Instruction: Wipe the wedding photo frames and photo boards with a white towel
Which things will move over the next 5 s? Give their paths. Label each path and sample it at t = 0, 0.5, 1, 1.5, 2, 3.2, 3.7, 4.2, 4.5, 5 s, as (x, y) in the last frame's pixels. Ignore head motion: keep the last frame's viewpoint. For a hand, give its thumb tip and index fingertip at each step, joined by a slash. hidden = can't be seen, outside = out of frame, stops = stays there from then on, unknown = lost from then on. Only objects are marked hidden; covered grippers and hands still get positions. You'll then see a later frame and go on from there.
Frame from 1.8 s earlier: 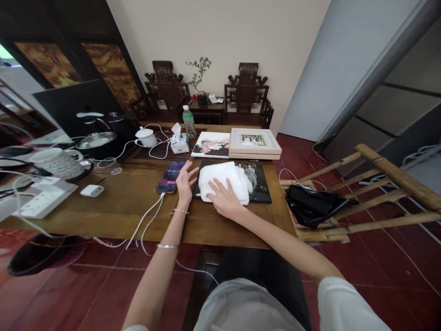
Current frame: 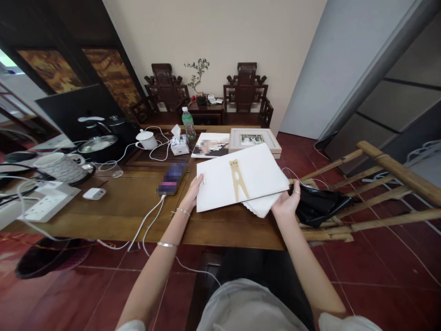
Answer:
white towel: (263, 204) (308, 173) (273, 190) (269, 186) (267, 184) (267, 185) (266, 191) (258, 167) (263, 189) (261, 172)
dark wedding photo board with white back and wooden stand: (240, 178) (237, 186) (235, 190) (234, 185) stops
left hand: (204, 174)/(207, 174) (205, 176)/(207, 175) (207, 177)/(208, 177) (211, 185)/(203, 175) (214, 188)/(206, 174) (214, 185)/(213, 175) (211, 182)/(212, 175) stops
right hand: (296, 179)/(280, 174) (310, 173)/(319, 169) (274, 209)/(268, 212) (264, 203)/(255, 203) (262, 202)/(253, 200) (261, 201)/(253, 199) (270, 208)/(255, 205) (257, 177)/(247, 173) (263, 205)/(250, 203) (260, 183)/(250, 179)

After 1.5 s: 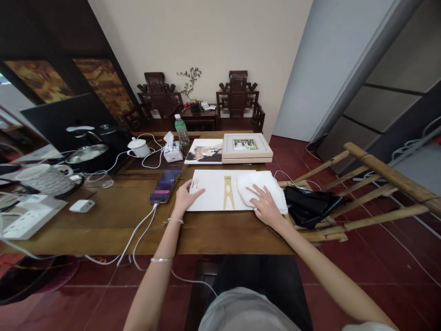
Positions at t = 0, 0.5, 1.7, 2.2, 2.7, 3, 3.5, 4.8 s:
white towel: (262, 189) (260, 188) (260, 188) (259, 195) (251, 171) (256, 192) (254, 176) (254, 176)
left hand: (204, 191)/(197, 181) (208, 194)/(200, 180) (208, 191)/(207, 181) stops
right hand: (258, 207)/(250, 207) (256, 206)/(248, 205) (255, 205)/(247, 203) (263, 212)/(249, 209) (250, 181)/(241, 178) (257, 209)/(244, 207) (253, 186)/(243, 183) (254, 188)/(245, 186)

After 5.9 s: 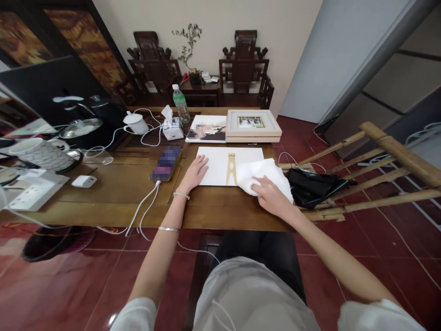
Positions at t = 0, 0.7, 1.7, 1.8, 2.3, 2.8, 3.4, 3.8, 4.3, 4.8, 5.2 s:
white towel: (264, 178) (256, 150) (237, 155) (237, 163) (233, 159) (235, 174) (233, 156) (234, 179) (227, 155) (230, 176) (222, 155)
left hand: (208, 167)/(209, 160) (208, 167)/(209, 160) (205, 167)/(210, 160) (205, 167)/(210, 160) (204, 166)/(208, 158) (205, 166)/(208, 158) (204, 166)/(208, 157) (204, 166)/(207, 158) (204, 166)/(208, 158) (204, 166)/(208, 158) (199, 159)/(202, 153)
right hand: (264, 194)/(251, 192) (255, 162)/(246, 160) (236, 169)/(224, 165) (237, 178)/(222, 175) (234, 173)/(221, 172) (234, 190)/(218, 188) (232, 169)/(220, 166) (235, 195)/(220, 195) (223, 167)/(211, 164) (226, 188)/(215, 188) (217, 168)/(206, 167)

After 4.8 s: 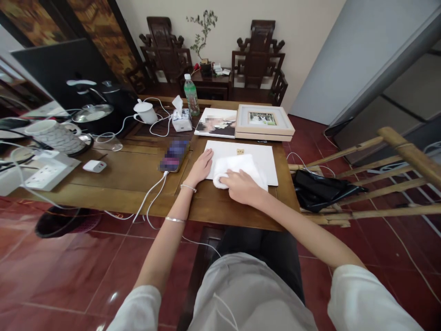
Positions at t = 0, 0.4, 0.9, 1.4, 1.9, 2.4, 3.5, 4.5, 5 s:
white towel: (238, 172) (231, 150) (239, 161) (223, 142) (267, 148) (269, 170) (269, 172) (271, 180) (258, 150)
left hand: (211, 160)/(216, 152) (207, 152)/(210, 147) (213, 156)/(216, 152) stops
right hand: (233, 184)/(222, 183) (225, 163)/(214, 162) (234, 170)/(227, 172) (211, 147)/(208, 145) (266, 153)/(258, 154) (274, 184)/(264, 186) (275, 184)/(270, 187) (277, 194)/(273, 196) (255, 156)/(247, 155)

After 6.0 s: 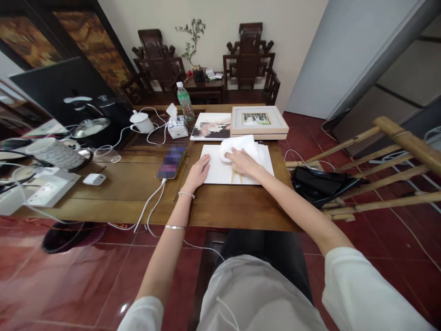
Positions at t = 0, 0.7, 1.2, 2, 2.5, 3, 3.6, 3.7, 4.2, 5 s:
white towel: (239, 150) (238, 158) (238, 169) (231, 160) (232, 154) (223, 170) (218, 145) (217, 145) (258, 146) (260, 148)
left hand: (210, 165)/(213, 158) (210, 165)/(214, 158) (210, 165)/(213, 158) (209, 166)/(213, 156) (210, 165)/(213, 157) (196, 156)/(204, 149) (211, 166)/(215, 158) stops
right hand: (236, 162)/(226, 160) (235, 173)/(224, 171) (232, 187)/(220, 183) (224, 177)/(214, 175) (229, 166)/(219, 164) (218, 184)/(211, 187) (203, 149)/(203, 149) (203, 149)/(203, 147) (259, 147)/(252, 149) (259, 161)/(248, 158)

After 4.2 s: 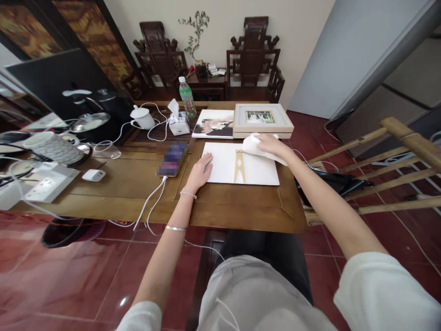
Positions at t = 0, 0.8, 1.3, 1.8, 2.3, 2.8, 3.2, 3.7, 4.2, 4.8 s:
white towel: (262, 145) (263, 148) (271, 171) (264, 147) (272, 171) (266, 150) (264, 149) (269, 173) (265, 147) (268, 169)
right hand: (263, 147)/(256, 148) (262, 161)/(251, 158) (272, 188)/(259, 188) (261, 156)/(252, 155) (273, 186)/(263, 188) (266, 160)/(256, 159) (265, 159)/(256, 158) (273, 188)/(263, 190) (264, 158)/(255, 158) (270, 182)/(260, 182)

